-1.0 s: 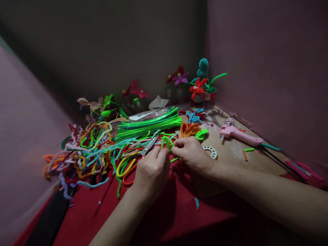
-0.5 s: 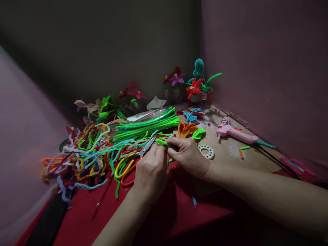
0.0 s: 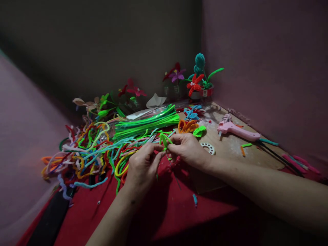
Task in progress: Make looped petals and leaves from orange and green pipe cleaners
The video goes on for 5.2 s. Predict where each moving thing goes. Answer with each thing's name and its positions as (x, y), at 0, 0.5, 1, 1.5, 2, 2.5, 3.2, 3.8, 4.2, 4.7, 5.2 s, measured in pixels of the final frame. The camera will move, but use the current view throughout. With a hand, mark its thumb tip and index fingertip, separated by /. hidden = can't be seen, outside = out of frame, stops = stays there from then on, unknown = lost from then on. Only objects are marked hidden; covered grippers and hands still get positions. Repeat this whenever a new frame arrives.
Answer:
left hand: (164, 153)/(165, 151) (166, 151)/(162, 149) (167, 154)/(166, 147) (167, 153)/(166, 151) (172, 158)/(169, 161) (168, 159)/(168, 153) (171, 152)/(172, 153) (173, 150)/(168, 153) (171, 149)/(169, 153) (161, 146)/(160, 151) (166, 147)/(164, 152)
right hand: (170, 148)/(167, 150) (171, 152)/(167, 153) (162, 149)/(163, 152) (164, 148)/(167, 152) (166, 155)/(168, 158) (165, 151)/(169, 153) (169, 148)/(172, 150) (169, 148)/(171, 150) (167, 147)/(168, 149) (163, 148)/(167, 148) (166, 145)/(169, 142)

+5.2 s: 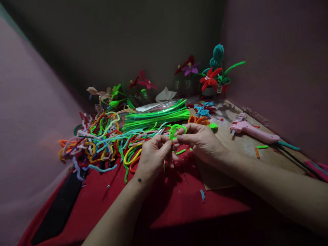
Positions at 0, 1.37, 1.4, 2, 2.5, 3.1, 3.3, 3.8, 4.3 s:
green pipe cleaner leaf: (176, 132) (174, 132) (175, 132) (180, 136) (180, 140) (180, 140) (181, 141) (178, 138) (175, 137)
left hand: (177, 140)/(174, 144) (176, 140)/(174, 138) (176, 140)/(175, 138) (179, 142)/(176, 143) (173, 148)/(173, 152) (182, 149)/(176, 156) (183, 151)/(176, 158) (181, 147)/(175, 155) (179, 145)/(175, 148)
right hand: (178, 137)/(181, 135) (175, 135)/(179, 142) (175, 135)/(179, 142) (177, 133)/(179, 139) (179, 130)/(184, 133) (179, 130)/(183, 136) (179, 131)/(186, 137) (180, 128)/(184, 137) (175, 140)/(177, 145)

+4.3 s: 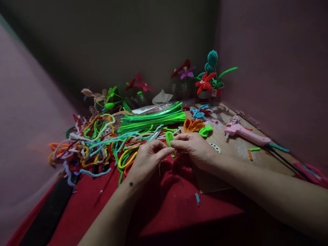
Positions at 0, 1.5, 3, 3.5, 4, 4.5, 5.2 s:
green pipe cleaner leaf: (170, 140) (168, 153) (167, 146) (167, 151) (167, 155) (167, 146) (166, 148)
left hand: (174, 148)/(170, 152) (164, 145)/(163, 149) (170, 147)/(169, 149) (167, 142)/(165, 150) (166, 145)/(163, 150) (165, 145)/(162, 151) (169, 147)/(165, 153)
right hand: (170, 143)/(172, 148) (167, 158)/(174, 161) (168, 156)/(171, 160) (167, 157)/(173, 160) (166, 162)/(174, 164) (166, 154)/(171, 157) (169, 156)/(172, 161)

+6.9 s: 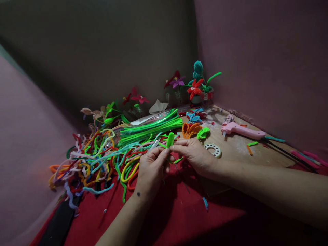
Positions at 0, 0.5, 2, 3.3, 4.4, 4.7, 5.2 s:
green pipe cleaner leaf: (170, 141) (172, 143) (172, 143) (171, 148) (171, 145) (171, 146) (171, 148)
left hand: (171, 148)/(173, 158) (168, 153)/(170, 151) (172, 150)/(170, 153) (171, 152)/(169, 157) (172, 154)/(171, 163) (174, 155)/(171, 164) (170, 153)/(168, 155)
right hand: (171, 148)/(173, 157) (172, 148)/(178, 153) (173, 146)/(173, 145) (172, 151)/(172, 154) (166, 149)/(170, 156) stops

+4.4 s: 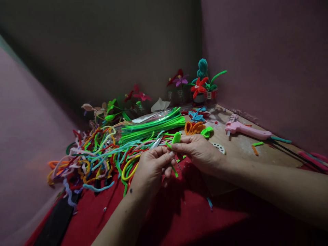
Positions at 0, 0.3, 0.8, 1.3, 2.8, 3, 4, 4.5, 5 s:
green pipe cleaner leaf: (175, 142) (176, 143) (175, 145) (171, 149) (175, 139) (174, 140) (179, 133) stops
left hand: (176, 151)/(175, 161) (178, 153)/(175, 162) (174, 150)/(172, 153) (170, 149)/(169, 150) (181, 150)/(183, 151) (182, 151)/(182, 155) (185, 166)/(186, 172) (193, 156)/(185, 161) (196, 174)/(188, 179)
right hand: (170, 147)/(174, 154) (172, 149)/(175, 156) (170, 148)/(175, 155) (168, 158)/(179, 163) (173, 142)/(176, 149) (174, 145)/(179, 151) (179, 138)/(185, 142) (176, 140)/(182, 144) (176, 138)/(182, 144)

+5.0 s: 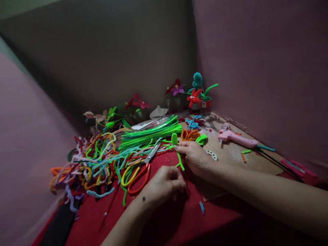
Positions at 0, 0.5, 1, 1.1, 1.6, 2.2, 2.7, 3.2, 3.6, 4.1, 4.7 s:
green pipe cleaner leaf: (175, 143) (170, 153) (170, 151) (169, 151) (169, 154) (165, 158) (163, 161) (163, 162) (162, 161) (161, 159) (169, 149)
left hand: (189, 181)/(183, 185) (168, 155)/(166, 159) (170, 161)/(168, 155) (168, 159)/(167, 155) (167, 161)/(171, 161) (170, 161)/(168, 157) (171, 164)/(166, 161) (168, 165)/(165, 165) (169, 164)/(165, 164) (169, 160)/(166, 161) (168, 160)/(168, 156)
right hand: (172, 148)/(178, 153) (170, 162)/(171, 162) (170, 156)/(172, 157) (171, 156)/(171, 156) (172, 160)/(173, 163) (169, 163)/(172, 168) (168, 163)/(173, 170) (167, 163)/(169, 167) (166, 161)/(169, 162) (170, 165)/(168, 164) (171, 156)/(173, 158)

